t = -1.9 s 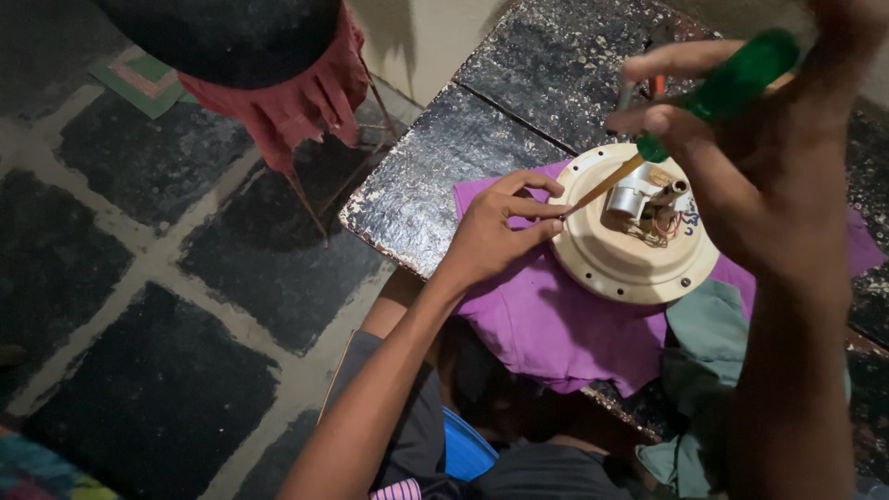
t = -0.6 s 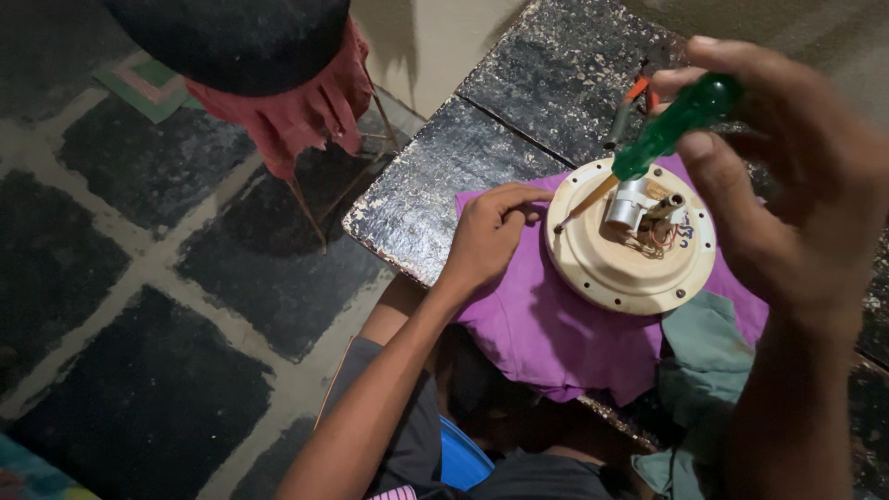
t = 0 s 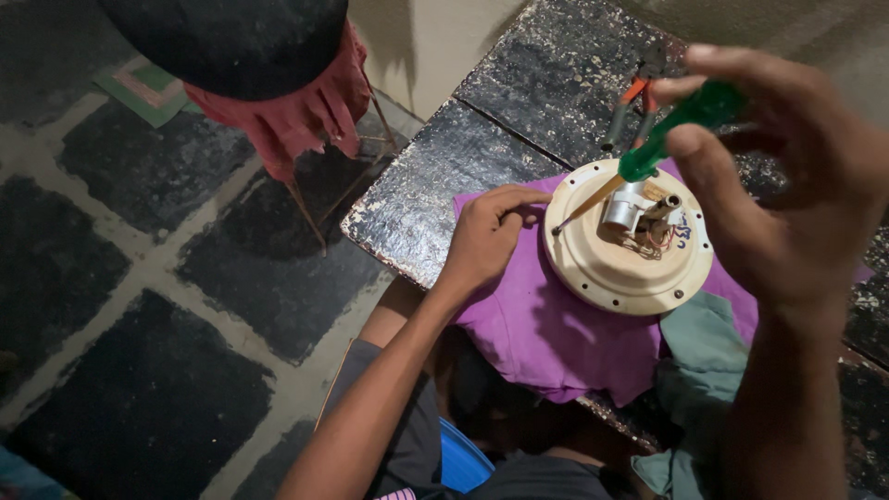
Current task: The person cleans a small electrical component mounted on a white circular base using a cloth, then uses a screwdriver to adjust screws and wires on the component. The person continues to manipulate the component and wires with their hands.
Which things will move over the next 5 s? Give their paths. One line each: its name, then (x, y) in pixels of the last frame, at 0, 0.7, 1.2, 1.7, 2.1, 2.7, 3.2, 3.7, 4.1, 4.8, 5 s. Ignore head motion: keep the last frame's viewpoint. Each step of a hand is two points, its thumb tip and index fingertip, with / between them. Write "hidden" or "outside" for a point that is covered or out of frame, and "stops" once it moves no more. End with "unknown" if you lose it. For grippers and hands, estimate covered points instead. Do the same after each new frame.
green-handled screwdriver: (650, 153) (646, 165) (646, 167) (647, 153) (646, 173) (641, 165) (653, 152) (654, 194) (657, 189) (656, 160) (639, 185)
right hand: (674, 137)/(706, 73) (659, 123)/(694, 79) (638, 153)/(706, 87) (699, 124)/(696, 74) (650, 143)/(709, 99) (642, 146)/(712, 92) (683, 133)/(687, 69) (626, 168)/(688, 133) (695, 163)/(680, 155) (712, 137)/(692, 91) (681, 147)/(697, 116)

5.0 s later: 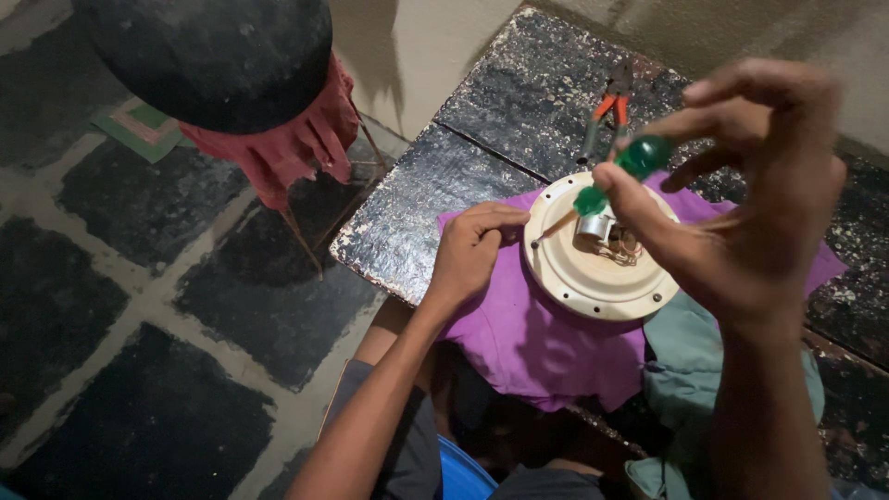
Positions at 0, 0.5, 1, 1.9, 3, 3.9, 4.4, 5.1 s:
green-handled screwdriver: (594, 197) (605, 206) (587, 186) (591, 176) (592, 178) (595, 185) (572, 171) (596, 183)
left hand: (494, 232)/(524, 218) (543, 258)/(548, 229) (538, 238)/(541, 231) (536, 230)/(542, 233) (535, 232)/(533, 230) (530, 232)/(540, 230) stops
right hand: (628, 160)/(640, 131) (583, 181)/(625, 149) (597, 178)/(591, 103) (599, 165)/(605, 111) (638, 164)/(610, 107) (619, 160)/(606, 117) (607, 161)/(608, 115) (566, 194)/(616, 137)

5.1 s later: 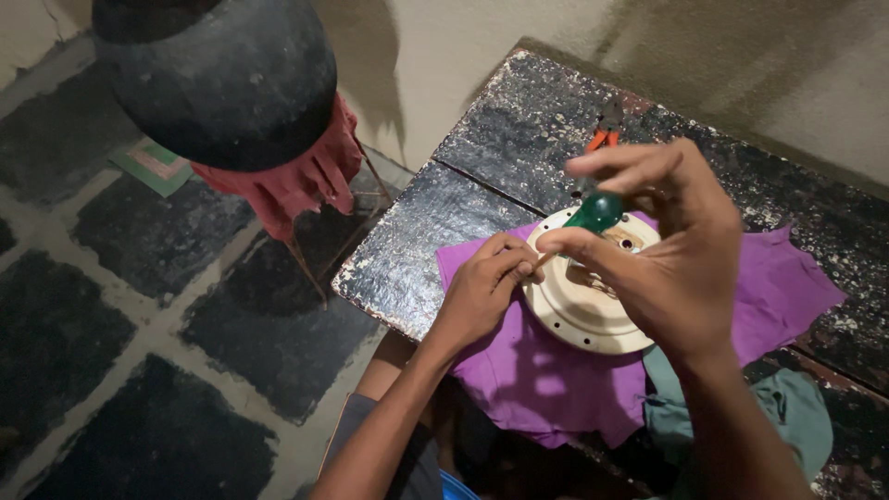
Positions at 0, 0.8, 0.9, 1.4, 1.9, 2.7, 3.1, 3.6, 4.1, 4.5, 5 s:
green-handled screwdriver: (581, 226) (570, 230) (571, 231) (551, 222) (553, 224) (558, 228) (570, 222) (570, 236) (595, 235) (577, 235) (574, 221)
left hand: (527, 263)/(534, 268) (528, 261)/(536, 267) (529, 261)/(536, 265) (530, 266)/(525, 254) (526, 265)/(528, 258) (525, 261)/(526, 260) (526, 262)/(529, 262) (524, 267)/(523, 262) (525, 268)/(530, 262) (526, 264)/(529, 257) (507, 248)/(524, 223)
right hand: (552, 237)/(598, 183) (593, 220)/(580, 183) (580, 216)/(594, 182) (571, 215)/(554, 174) (574, 215)/(575, 151) (571, 234)/(545, 176) (566, 214)/(587, 178) (583, 240)/(565, 198) (567, 217)/(635, 184) (599, 217)/(569, 181) (607, 199)/(582, 182)

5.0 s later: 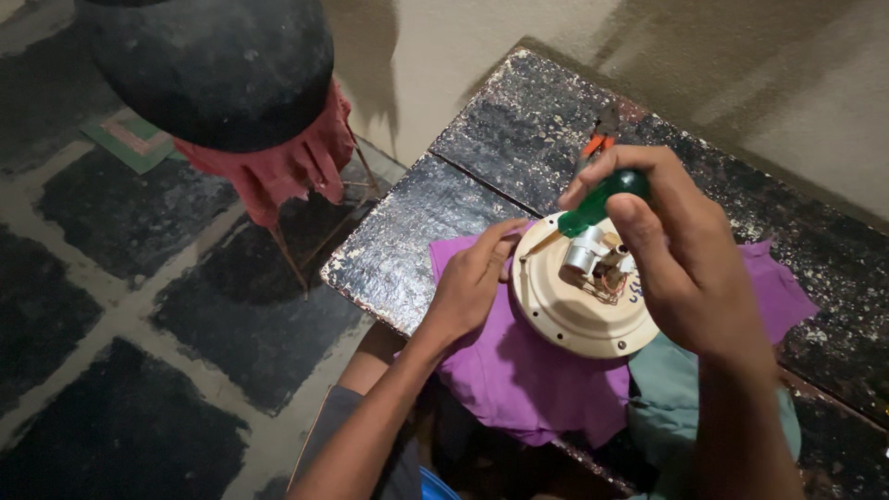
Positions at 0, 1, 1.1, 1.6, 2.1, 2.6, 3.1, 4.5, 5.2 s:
green-handled screwdriver: (581, 218) (610, 252) (604, 253) (619, 307) (622, 336) (599, 326) (607, 342) (602, 373) (634, 375)
round white fan motor with capacitor: (586, 285) (596, 287) (590, 282) (579, 267) (573, 268) (568, 269) (572, 273) (564, 267) (573, 259)
left hand: (504, 243)/(522, 220) (513, 242)/(513, 216) (517, 246)/(512, 211) (526, 239)/(512, 245) (512, 242)/(505, 252) (512, 240)/(504, 252) (514, 240)/(506, 255) (511, 239)/(503, 257) (513, 230)/(506, 247)
right hand: (616, 197)/(590, 181) (608, 225)/(627, 188) (606, 256)/(623, 200) (701, 344)/(680, 287) (621, 365)/(699, 388) (682, 360)/(675, 324) (677, 361)/(704, 334) (640, 436)/(669, 419) (636, 384)/(656, 421)

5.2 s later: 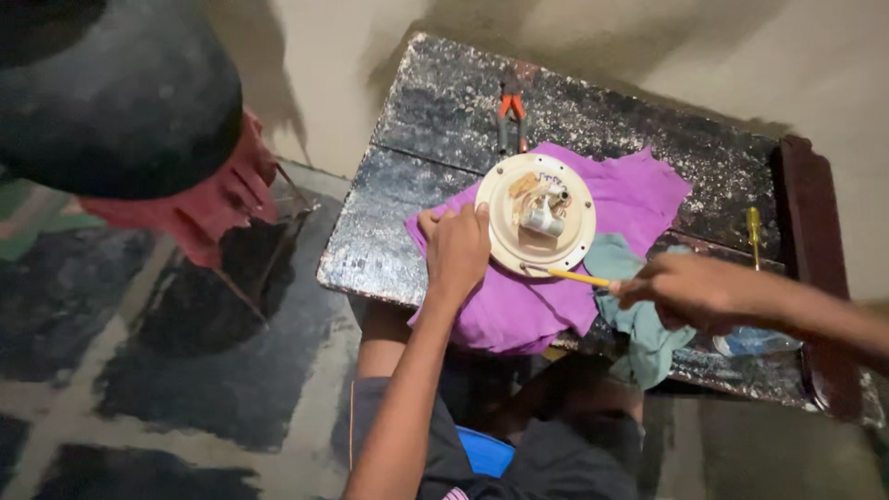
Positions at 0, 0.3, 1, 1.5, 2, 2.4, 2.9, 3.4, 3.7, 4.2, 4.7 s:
green-handled screwdriver: (607, 283) (638, 310) (635, 305) (629, 309) stops
round white fan motor with capacitor: (535, 215) (536, 222) (547, 233) (546, 232) (544, 233) (542, 234) (544, 235) (538, 240) (540, 237) (553, 229) (550, 229)
left hand: (483, 208)/(478, 224) (484, 212)/(479, 229) (561, 261)/(518, 219) (561, 244)/(531, 207) (559, 245)/(524, 205) (534, 236)/(510, 199) (523, 218)/(511, 194) (544, 191)/(538, 202) (524, 213)/(530, 201) (561, 238)/(544, 223) (558, 235)/(542, 223)
right hand: (612, 287)/(631, 311) (652, 315)/(662, 322) (635, 336)/(650, 315) (632, 339)/(645, 321) stops

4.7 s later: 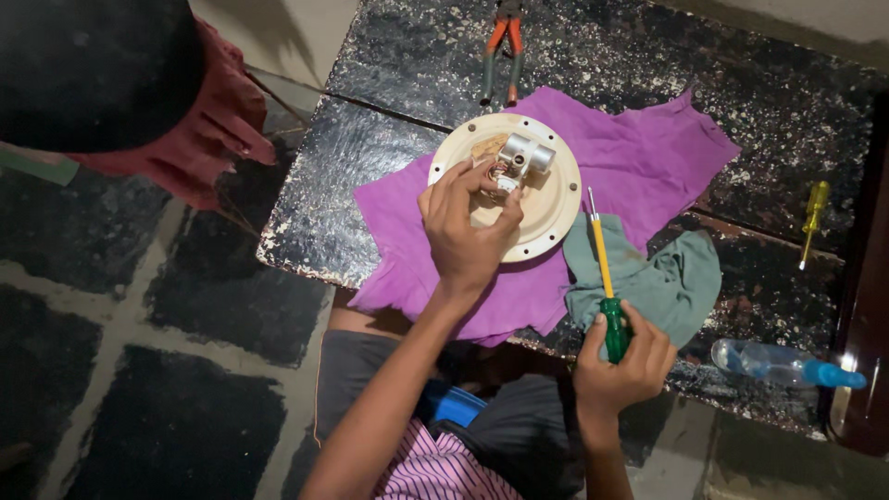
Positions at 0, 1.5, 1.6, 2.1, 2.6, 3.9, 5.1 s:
left hand: (516, 195)/(495, 181) (497, 198)/(484, 185) (504, 203)/(491, 192) (516, 211)/(497, 181) (510, 203)/(496, 171) (530, 204)/(503, 176) (524, 193)/(506, 184)

